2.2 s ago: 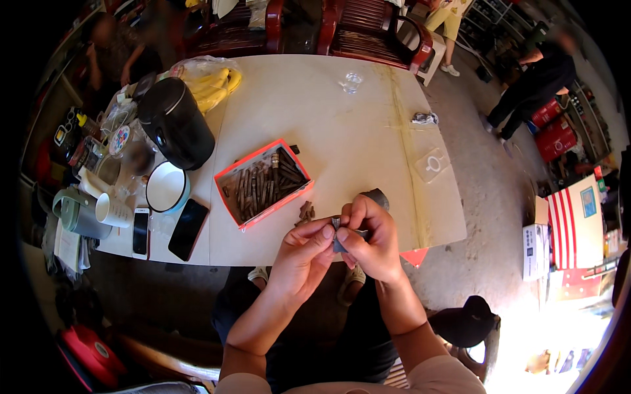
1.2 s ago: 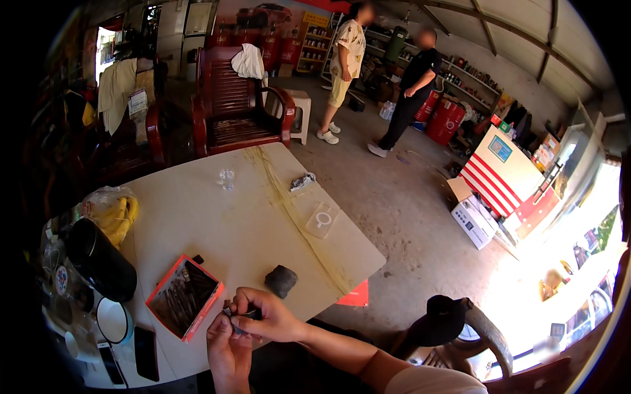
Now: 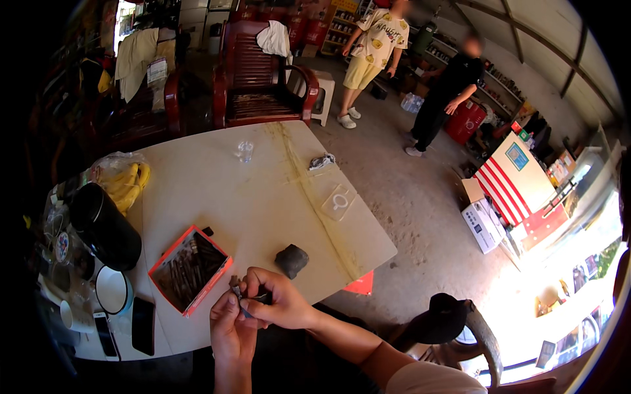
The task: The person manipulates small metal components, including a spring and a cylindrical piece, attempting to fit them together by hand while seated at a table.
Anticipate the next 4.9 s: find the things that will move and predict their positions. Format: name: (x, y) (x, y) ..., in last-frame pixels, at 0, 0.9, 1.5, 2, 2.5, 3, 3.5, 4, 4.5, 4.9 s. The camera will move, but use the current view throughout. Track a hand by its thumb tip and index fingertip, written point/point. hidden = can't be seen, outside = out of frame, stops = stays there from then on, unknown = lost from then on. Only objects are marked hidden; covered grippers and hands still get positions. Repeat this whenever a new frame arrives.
small cylindrical metal bit: (240, 295) (248, 282) (239, 283) (256, 296) (260, 310) (250, 297) (243, 294) (237, 293) (241, 290) (230, 287)
gray sandpaper strip with tan backing: (255, 302) (266, 294) (258, 297) (273, 283) (274, 284) (271, 289) (252, 295) (249, 292) (251, 289) (240, 307)
left hand: (230, 295)/(238, 286) (240, 285)/(253, 277) (231, 288)/(246, 278) (244, 298)/(264, 287) (253, 315)/(265, 297) (255, 311)/(247, 286) (247, 308)/(240, 285) (238, 305)/(234, 285) (244, 301)/(235, 281) (237, 296)/(226, 281)
right hand: (244, 304)/(257, 298) (253, 287)/(266, 284) (248, 290)/(262, 286) (272, 267)/(277, 270) (276, 287)/(277, 262) (269, 296)/(268, 283) (256, 299)/(254, 296) (260, 296)/(253, 295) (247, 316)/(249, 270) (233, 325)/(233, 282)

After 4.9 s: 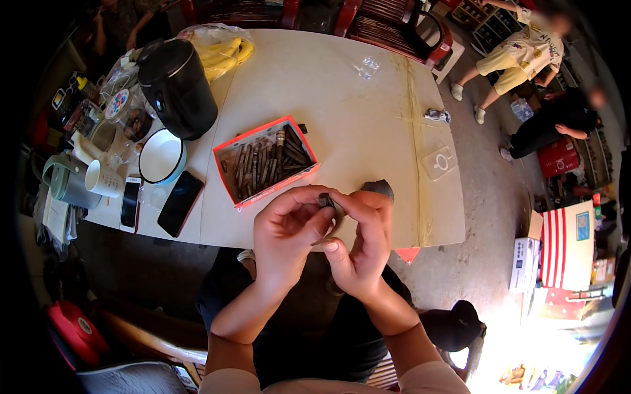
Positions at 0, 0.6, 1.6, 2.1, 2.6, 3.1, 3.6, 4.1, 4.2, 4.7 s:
small cylindrical metal bit: (325, 201) (339, 210) (348, 233) (355, 233) (357, 233) (346, 217) (344, 216) (347, 223) (346, 223) (348, 212)
gray sandpaper strip with tan backing: (330, 231) (393, 222) (394, 249) (400, 247) (399, 241) (392, 230) (391, 230) (389, 244) (390, 242) (389, 216)
left hand: (327, 215)/(325, 192) (335, 223)/(336, 199) (347, 236)/(338, 232) (357, 240)/(346, 227) (361, 238)/(350, 225) (345, 222)/(341, 220) (343, 221)/(341, 213) (349, 225)/(344, 225) (349, 228)/(343, 225) (335, 207)/(354, 214)
right hand: (309, 250)/(336, 198) (359, 225)/(361, 206) (356, 246)/(367, 232) (360, 233)/(371, 227) (365, 223)/(374, 217) (361, 220)/(369, 208) (357, 220)/(364, 211) (351, 226)/(360, 221) (352, 226)/(361, 221) (364, 217)/(366, 203)

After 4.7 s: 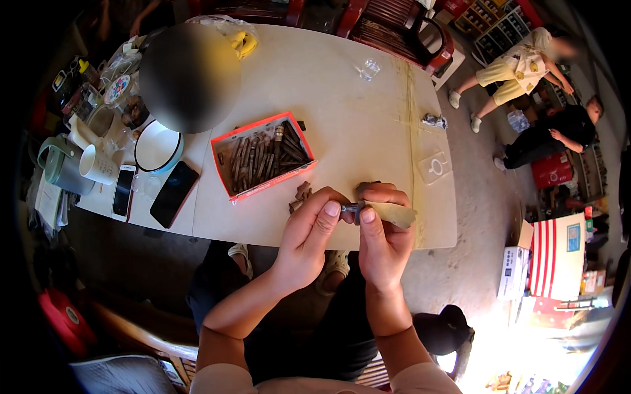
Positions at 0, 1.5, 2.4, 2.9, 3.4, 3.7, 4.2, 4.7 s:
small cylindrical metal bit: (348, 208) (342, 211) (342, 205) (360, 222) (348, 212) (349, 212) (351, 211) (358, 216)
gray sandpaper strip with tan backing: (388, 214) (384, 214) (385, 216) (397, 219) (391, 227) (390, 224) (392, 222) (397, 219)
left hand: (336, 202)/(353, 210) (346, 215)/(343, 208) (342, 211)/(341, 209) (355, 221)/(352, 211) (349, 216)/(346, 216) (350, 221)/(342, 208) stops

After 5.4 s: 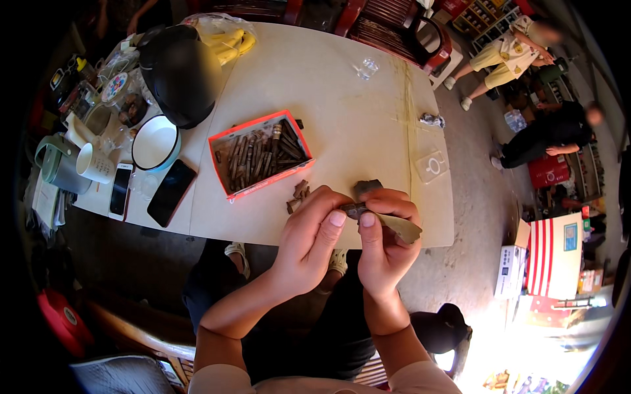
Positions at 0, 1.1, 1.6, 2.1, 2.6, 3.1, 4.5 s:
gray sandpaper strip with tan backing: (395, 226) (389, 224) (406, 221) (395, 223) (394, 215) (408, 219) (377, 227)
right hand: (361, 216)/(371, 203) (360, 215)/(365, 204) (374, 218)/(380, 206) (364, 215)/(369, 206) (366, 210)/(368, 204) (382, 214)/(389, 202) (363, 217)/(380, 217)

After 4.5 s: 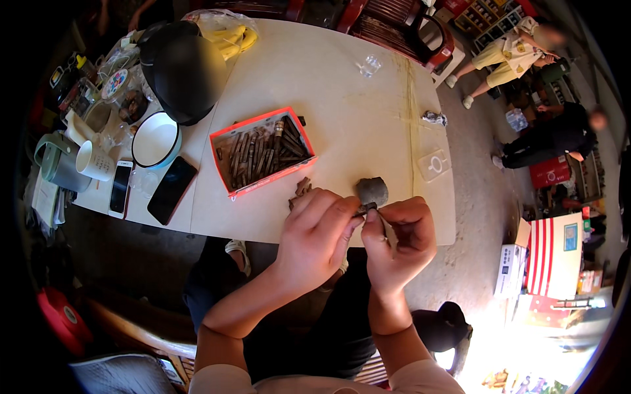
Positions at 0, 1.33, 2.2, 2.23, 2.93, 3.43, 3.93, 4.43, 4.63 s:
small cylindrical metal bit: (365, 208) (354, 204) (343, 198) (342, 198) (351, 208) (357, 212) (350, 207) (348, 199) (347, 200)
gray sandpaper strip with tan backing: (382, 226) (365, 216) (337, 224) (340, 225) (395, 229) (392, 233) (388, 224) (395, 208) (389, 214)
left hand: (355, 220)/(355, 205) (346, 212)/(343, 204) (328, 206)/(339, 205) (328, 206)/(340, 205) (344, 220)/(345, 211) (352, 221)/(346, 208) (349, 218)/(344, 206) (344, 209)/(340, 197) (346, 209)/(342, 200)
right hand: (367, 216)/(385, 216) (359, 217)/(375, 218) (343, 211)/(352, 206) (344, 210)/(353, 207) (361, 225)/(374, 217) (362, 221)/(375, 222) (365, 214)/(375, 216) (370, 205)/(377, 203) (361, 206)/(368, 206)

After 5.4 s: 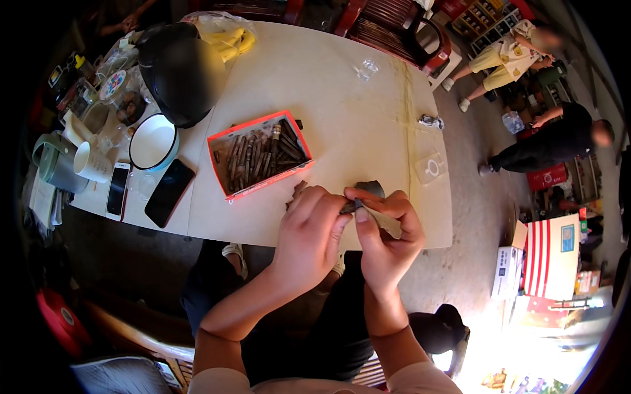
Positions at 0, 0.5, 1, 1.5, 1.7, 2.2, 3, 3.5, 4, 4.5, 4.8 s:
small cylindrical metal bit: (349, 207) (347, 206) (344, 205) (353, 210) (347, 206) (345, 200) (348, 203) (344, 198) (347, 202) (336, 201) (341, 201)
gray sandpaper strip with tan backing: (383, 221) (390, 220) (375, 226) (383, 221) (376, 220) (387, 210) (370, 224) (367, 213) (369, 214) (359, 210) (362, 208)
left hand: (348, 215)/(343, 205) (345, 214)/(345, 207) (343, 218)/(340, 208) (349, 222)/(346, 210) (346, 221)/(340, 209) (342, 209)/(340, 203) (342, 211)/(346, 200) (337, 208)/(339, 190) (340, 213)/(342, 195) (331, 206)/(335, 192) (336, 207)/(337, 194)
right hand: (358, 215)/(368, 216) (363, 214)/(371, 213) (358, 216)/(367, 221) (364, 214)/(374, 219) (363, 213)/(371, 214) (365, 207)/(373, 201) (362, 207)/(370, 207) (354, 208)/(361, 203) (357, 208)/(366, 202) (343, 204)/(356, 202) (345, 203)/(357, 201)

